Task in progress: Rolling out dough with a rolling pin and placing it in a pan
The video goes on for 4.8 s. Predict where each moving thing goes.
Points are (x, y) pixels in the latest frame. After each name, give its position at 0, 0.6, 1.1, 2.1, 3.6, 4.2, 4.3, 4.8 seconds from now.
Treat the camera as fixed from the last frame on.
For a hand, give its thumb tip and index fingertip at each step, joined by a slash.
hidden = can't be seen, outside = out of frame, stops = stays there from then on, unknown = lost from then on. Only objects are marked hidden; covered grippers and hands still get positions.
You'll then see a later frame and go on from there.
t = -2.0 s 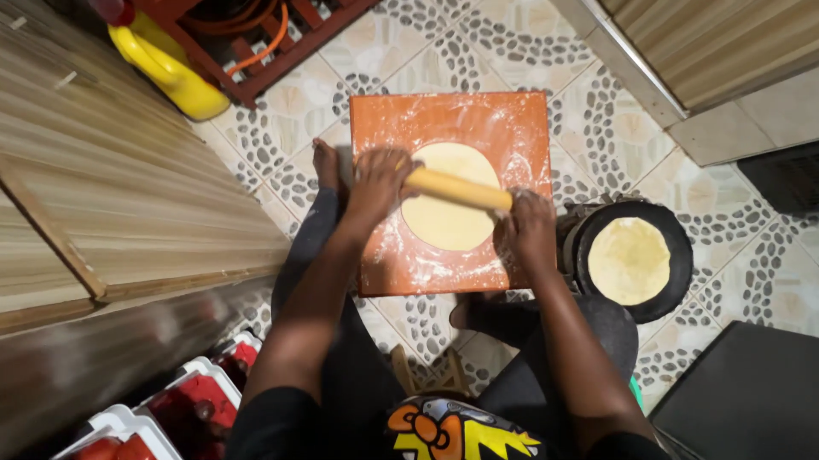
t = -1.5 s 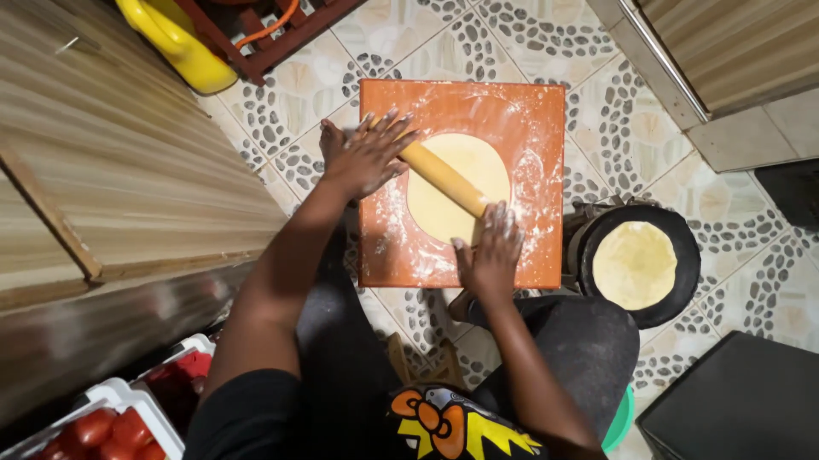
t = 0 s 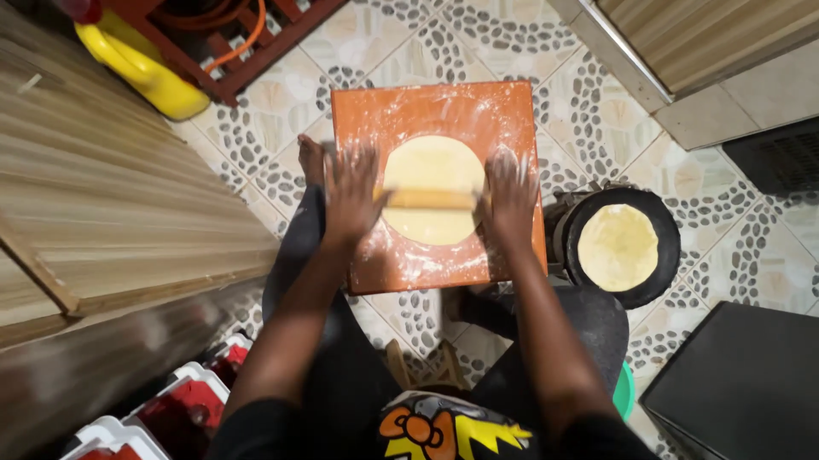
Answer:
wooden rolling pin: (430, 199) (440, 197) (454, 236) (416, 79) (498, 55) (609, 115) (599, 120) (551, 126)
pale raw dough round: (433, 189) (438, 176) (435, 187) (434, 187) (454, 129) (435, 166) (434, 167) (441, 168)
left hand: (394, 188)/(377, 150) (438, 222)/(413, 173) (414, 280)/(400, 235) (405, 148)/(399, 145) (403, 169)/(412, 149) (453, 170)/(448, 156) (466, 199)/(454, 181) (486, 233)/(481, 226)
right hand: (481, 190)/(493, 159) (482, 216)/(489, 172) (489, 249)/(493, 221) (449, 151)/(456, 124) (517, 156)/(511, 132) (545, 210)/(564, 183) (543, 209)/(562, 188) (524, 218)/(536, 198)

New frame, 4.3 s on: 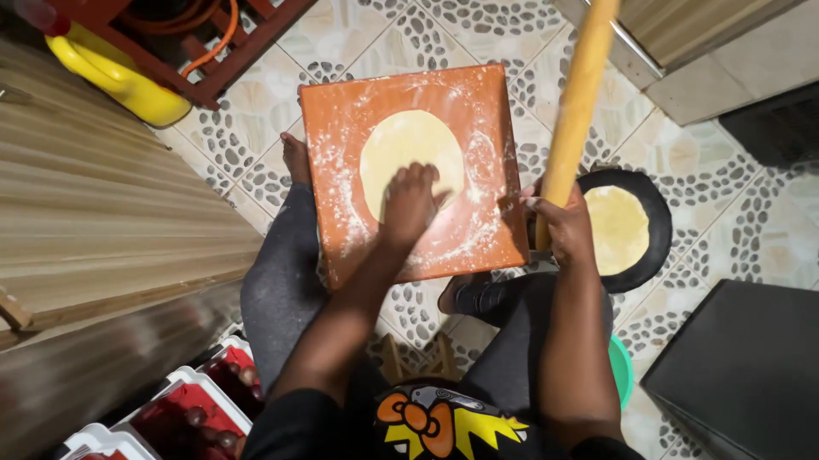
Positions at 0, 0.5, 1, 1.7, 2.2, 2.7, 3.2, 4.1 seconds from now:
wooden rolling pin: (576, 109) (527, 117) (562, 118) (562, 117) (556, 118) (545, 119) (494, 128) (393, 142)
left hand: (447, 196)/(434, 179) (467, 230)/(462, 224) (487, 219)/(479, 180) (471, 216)/(448, 176) (489, 180)/(464, 144) (411, 146)/(373, 114) (466, 248)/(460, 209) (343, 116)/(296, 93)
right hand: (525, 203)/(543, 180) (505, 213)/(518, 192) (528, 205)/(541, 185) (529, 206)/(540, 186) (525, 207)/(538, 186) (517, 208)/(530, 188) (494, 193)/(511, 177) (409, 67)/(398, 43)

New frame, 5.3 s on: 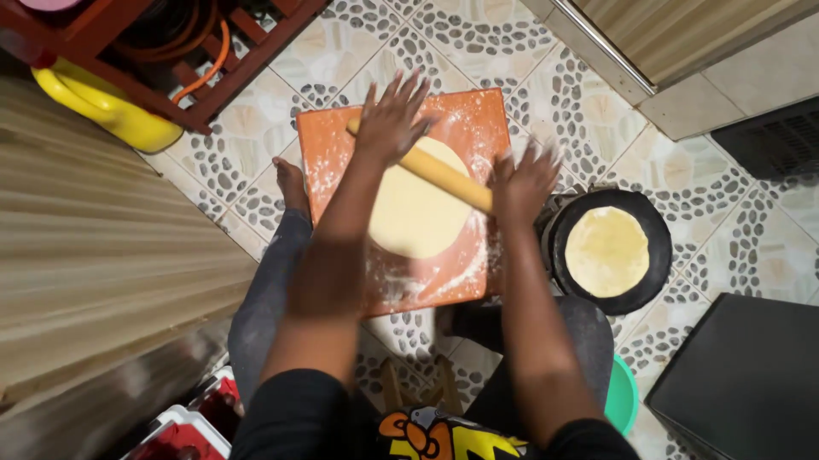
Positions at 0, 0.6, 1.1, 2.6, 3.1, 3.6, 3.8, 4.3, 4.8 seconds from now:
wooden rolling pin: (435, 172) (380, 231) (391, 218) (400, 136) (424, 194) (443, 223) (444, 226) (439, 225) (437, 231)
pale raw dough round: (418, 197) (402, 196) (400, 198) (406, 193) stops
partly cooked chapati: (607, 252) (607, 252) (607, 252) (607, 252) (607, 252) (607, 247) (589, 249) (586, 260) (611, 250)
left hand: (437, 116)/(428, 78) (349, 257)/(344, 206) (388, 252)/(337, 218) (375, 75)/(343, 46) (423, 215)/(398, 169) (407, 246)/(392, 223) (404, 251)/(387, 222) (404, 247)/(389, 219) (396, 258)/(375, 230)
right hand: (512, 158)/(534, 138) (417, 272)/(430, 239) (429, 195)/(418, 158) (449, 78)/(451, 52) (464, 195)/(475, 161) (565, 249)/(585, 238) (523, 271)/(554, 249) (618, 271)/(622, 260) (603, 228)/(634, 227)

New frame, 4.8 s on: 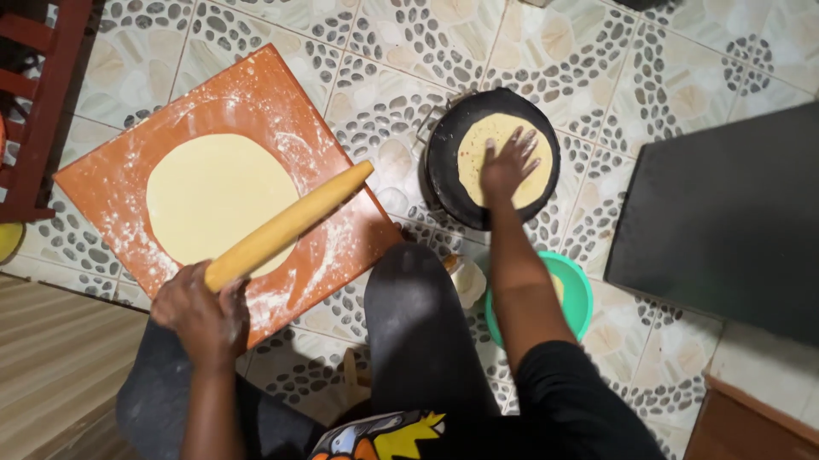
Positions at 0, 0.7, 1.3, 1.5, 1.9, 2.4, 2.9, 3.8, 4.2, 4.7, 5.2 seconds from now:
wooden rolling pin: (276, 234) (163, 205) (143, 197) (139, 205) (146, 227) (119, 222) (150, 265) (236, 186) (230, 199) (235, 189) (259, 174)
pale raw dough round: (223, 206) (223, 206) (223, 206) (223, 206) (223, 206) (223, 206) (223, 206) (244, 180) (240, 183) (227, 197) (247, 174)
partly cooked chapati: (504, 161) (469, 152) (502, 171) (488, 164) (466, 188) (527, 274) (549, 299) (530, 293) stops
left hand: (231, 286)/(205, 263) (169, 283)/(136, 279) (149, 295)/(115, 286) (152, 301)/(116, 294) (153, 322)/(114, 313) (143, 340)/(109, 327) (150, 387)/(102, 369) (168, 195)/(146, 190) (180, 205)/(173, 209) (175, 191)/(171, 189) (341, 235)/(340, 214)
right hand: (490, 142)/(520, 127) (443, 150)/(457, 120) (471, 177)/(477, 147) (489, 147)/(497, 122) (430, 222)/(443, 176) (552, 281)/(550, 267) (541, 321)/(542, 307) (302, 250)/(314, 215) (281, 256)/(294, 223) (276, 250)/(290, 209) (320, 222)/(323, 226)

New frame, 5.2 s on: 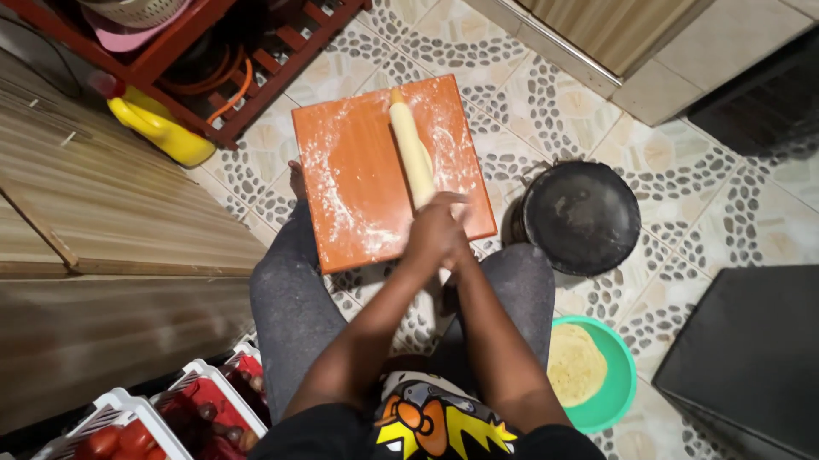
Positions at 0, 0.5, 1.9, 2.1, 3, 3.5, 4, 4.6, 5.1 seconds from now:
wooden rolling pin: (415, 160) (524, 162) (565, 211) (561, 167) (382, 183) stops
pale raw dough round: (412, 153) (524, 141) (580, 219) (591, 211) (574, 233) (575, 230) (568, 231) stops
left hand: (464, 209)/(466, 198) (354, 238)/(359, 225) (399, 230)/(401, 217) (531, 212)/(515, 187) (385, 210)/(363, 185) (505, 191)/(486, 158) (570, 211)/(567, 202) (572, 215)/(584, 196) (577, 220)/(586, 198)
right hand: (437, 209)/(436, 216) (525, 221)/(520, 210) (543, 269)/(558, 244) (526, 248)/(564, 226) (570, 209)/(601, 208) (553, 209)/(578, 196) (574, 215)/(598, 209) (565, 220)/(588, 212) (576, 224)/(597, 217)

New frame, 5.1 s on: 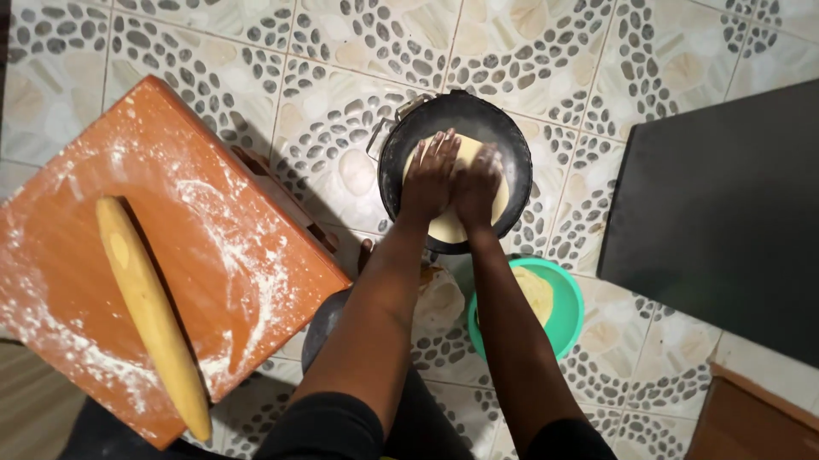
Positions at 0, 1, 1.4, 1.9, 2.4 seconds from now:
left hand: (458, 170)/(457, 138) (462, 174)/(455, 142) (456, 174)/(457, 142) (427, 100)/(417, 61) (86, 233)/outside
right hand: (460, 169)/(481, 147) (456, 181)/(474, 154) (453, 177)/(468, 152) (447, 170)/(461, 138) (412, 173)/(428, 140)

